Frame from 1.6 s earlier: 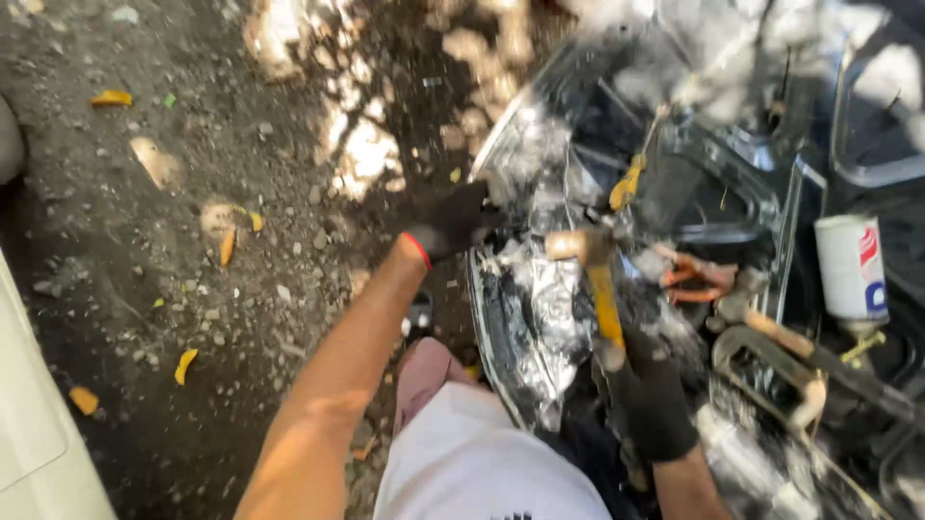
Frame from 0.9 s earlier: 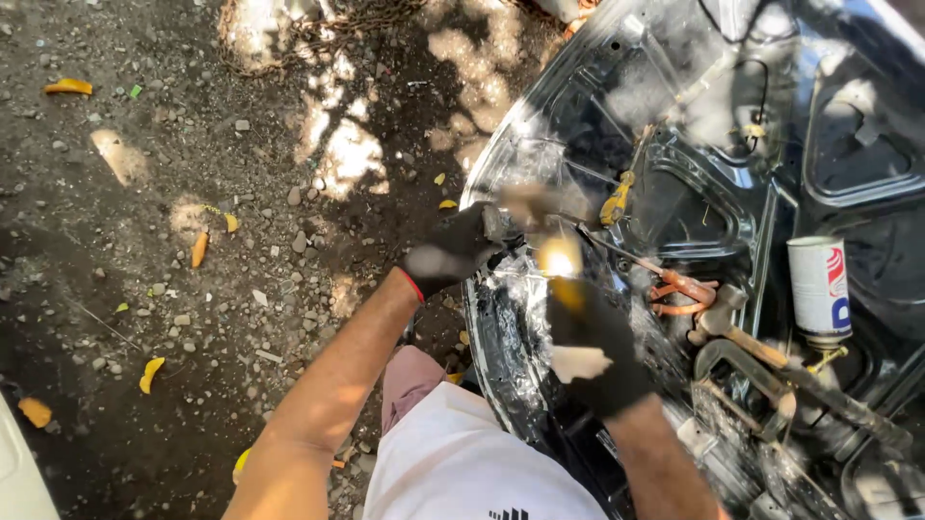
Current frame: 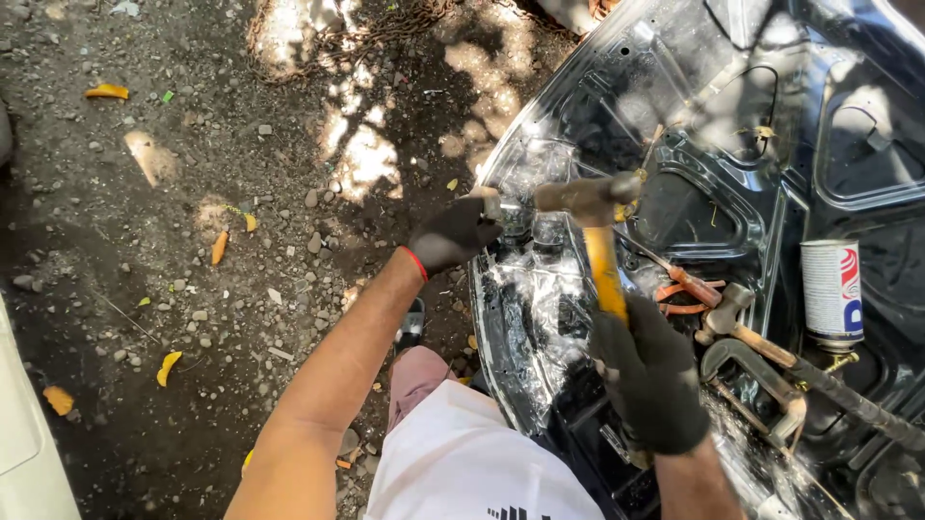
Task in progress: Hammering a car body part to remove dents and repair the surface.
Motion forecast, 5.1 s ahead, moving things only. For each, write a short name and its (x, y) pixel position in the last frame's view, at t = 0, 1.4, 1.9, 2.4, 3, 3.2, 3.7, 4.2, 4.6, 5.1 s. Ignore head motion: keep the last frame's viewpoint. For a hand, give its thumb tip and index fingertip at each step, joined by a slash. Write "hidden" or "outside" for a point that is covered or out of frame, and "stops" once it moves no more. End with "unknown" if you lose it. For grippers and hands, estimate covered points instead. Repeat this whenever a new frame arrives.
yellow-handled ball-peen hammer: (608, 286) (578, 293) (614, 294) (645, 321) (554, 291) (524, 275) (529, 260) (544, 299) (551, 254) (545, 283)
metal dolly bar: (490, 208) (488, 203) (486, 211) (474, 203) (454, 263) hidden hidden hidden hidden hidden
left hand: (499, 229)/(496, 216) (496, 227)/(494, 202) (494, 236)/(496, 201) (490, 225)/(483, 210) (466, 261)/(458, 262) (488, 274)/(493, 265) (493, 270)/(492, 265) (498, 285)/(500, 287) (493, 257)/(488, 255) (493, 268)/(491, 265)
right hand: (607, 325)/(601, 317) (576, 341)/(574, 324) (573, 329)/(576, 308) (632, 342)/(624, 346) (554, 316)/(559, 293) (532, 302)/(530, 274) (540, 278)/(541, 265) (545, 314)/(547, 289) (544, 284)/(560, 250) (540, 292)/(540, 276)

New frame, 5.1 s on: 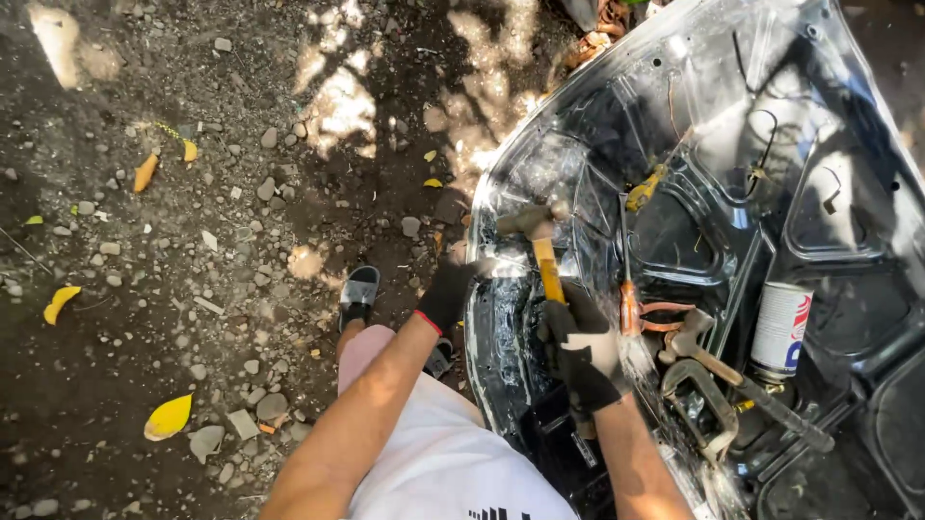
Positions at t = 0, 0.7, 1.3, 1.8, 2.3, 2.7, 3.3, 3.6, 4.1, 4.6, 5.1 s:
yellow-handled ball-peen hammer: (554, 293) (647, 337) (698, 346) (685, 337) (683, 318) (664, 307) (663, 335) (696, 327) (698, 333) (709, 320) (623, 302)
left hand: (489, 264)/(486, 260) (491, 234)/(490, 223) (494, 230)/(494, 228) (488, 231)/(492, 228) (474, 234)/(486, 226) (486, 238)/(487, 234) (479, 230)/(481, 226) (483, 231)/(491, 227) (476, 231)/(484, 221) (504, 222)/(502, 219) (506, 219)/(507, 216)
right hand: (549, 302)/(547, 285) (637, 347)/(642, 319) (684, 341)/(673, 330) (675, 337)/(662, 338) (658, 332)/(654, 318) (650, 324)/(652, 307) (678, 345)/(673, 342) (673, 334)/(668, 321) (686, 350)/(695, 322) (679, 335)/(705, 303) (646, 314)/(657, 291)

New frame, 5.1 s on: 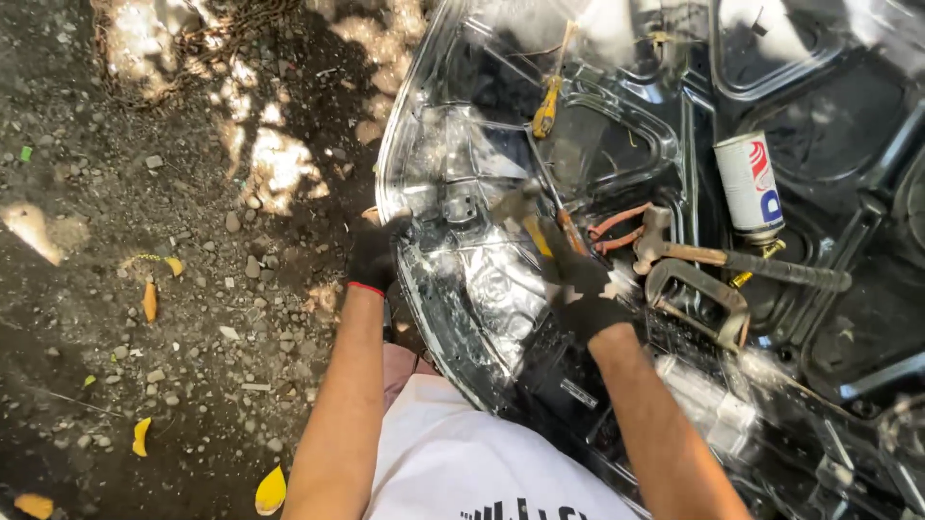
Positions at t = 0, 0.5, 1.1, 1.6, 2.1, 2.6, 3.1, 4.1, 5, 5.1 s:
yellow-handled ball-peen hammer: (543, 248) (569, 224) (594, 197) (547, 244) (564, 275) (593, 297) (602, 223) (535, 202) (581, 261) (591, 263)
right hand: (569, 250)/(571, 222) (561, 235)/(559, 218) (580, 216)/(597, 177) (561, 254)/(567, 213) (573, 288)/(567, 270) (597, 303)/(592, 261) (603, 236)/(611, 199) (535, 206)/(542, 179) (604, 283)/(611, 268) (621, 293)/(628, 282)

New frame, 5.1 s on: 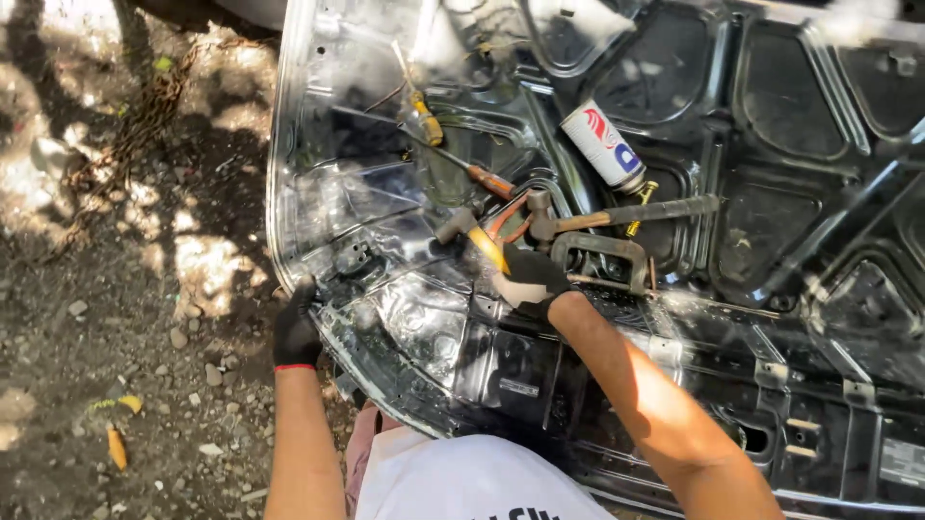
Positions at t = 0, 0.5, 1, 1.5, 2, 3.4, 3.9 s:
yellow-handled ball-peen hammer: (496, 260) (538, 284) stops
wooden hammer with black-wrapped grip: (622, 215) (619, 232) (625, 218) (383, 230) (374, 238) (252, 342) (246, 268)
left hand: (309, 280)/(316, 276) (310, 282)/(321, 285) (309, 284)/(312, 283) (304, 283)/(310, 278) (314, 283)/(315, 275) (249, 101)/(271, 132) (277, 106)/(277, 121)
right hand: (526, 279)/(533, 266) (607, 243)/(607, 220) (609, 223)/(612, 224) (354, 238)/(360, 231) (338, 249)/(354, 255) (245, 336)/(276, 331) (236, 269)/(262, 274)

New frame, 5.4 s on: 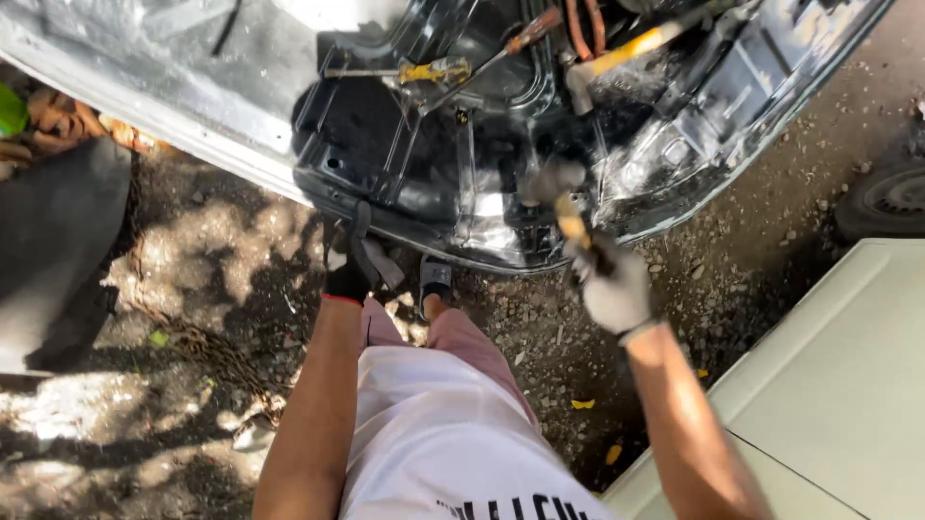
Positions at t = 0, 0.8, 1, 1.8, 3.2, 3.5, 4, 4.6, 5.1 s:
wooden hammer with black-wrapped grip: (585, 248) (536, 236) (546, 228) (572, 283) (494, 107) (497, 149) (469, 168) (482, 162) (537, 132)
metal dolly bar: (379, 260) (354, 232) (347, 225) (375, 302) (440, 192) (418, 182) (433, 197) (425, 195) (426, 186)
left hand: (363, 210)/(370, 206) (374, 230)/(351, 203) (377, 231)/(348, 196) (361, 251)/(380, 244) (459, 191)/(451, 179) (441, 186)/(432, 177) (452, 196)/(448, 187) (432, 189)/(427, 177) (441, 183)/(434, 173)
right hand: (573, 247)/(568, 245) (523, 234)/(526, 221) (533, 237)/(548, 240) (563, 291)/(559, 291) (490, 162)/(490, 153) (478, 174)/(479, 164) (465, 190)/(430, 168) (475, 180)/(420, 161) (523, 155)/(488, 118)

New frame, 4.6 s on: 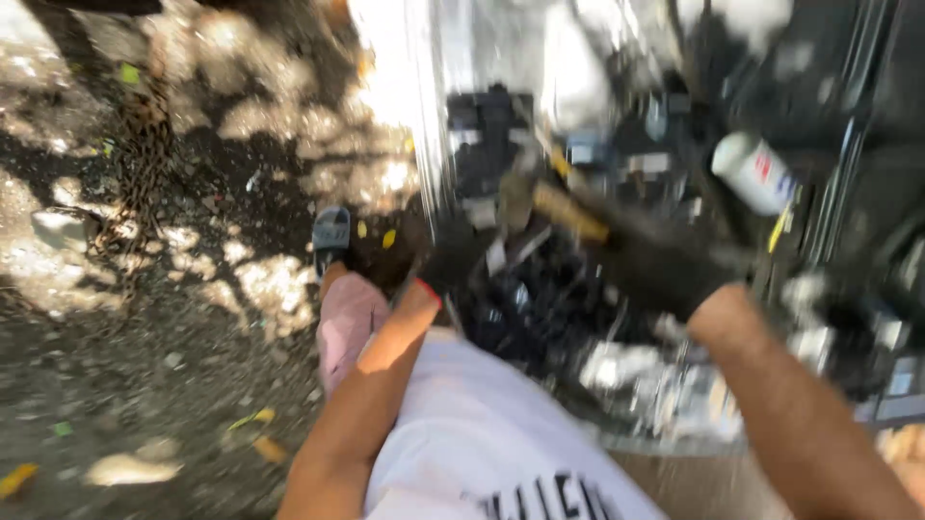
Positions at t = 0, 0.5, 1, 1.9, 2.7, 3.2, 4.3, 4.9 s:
wooden hammer with black-wrapped grip: (607, 235) (646, 263) (672, 240) (669, 264) (593, 381) (551, 420) outside (438, 479)
metal dolly bar: (486, 224) (510, 216) (535, 219) (513, 204) (572, 237) (555, 316) (505, 335) (509, 325)
left hand: (496, 225)/(500, 216) (523, 226)/(522, 215) (548, 229)/(547, 209) (522, 184)/(526, 178) (576, 255)/(578, 241) (547, 320)/(549, 325) (492, 332)/(493, 332) (503, 316)/(500, 317)
right hand: (586, 242)/(571, 188) (624, 265)/(626, 220) (654, 246)/(655, 193) (655, 265)/(662, 225) (592, 393)/(596, 366) (552, 416)/(546, 405) (478, 453)/(490, 446) (459, 471)/(460, 470)

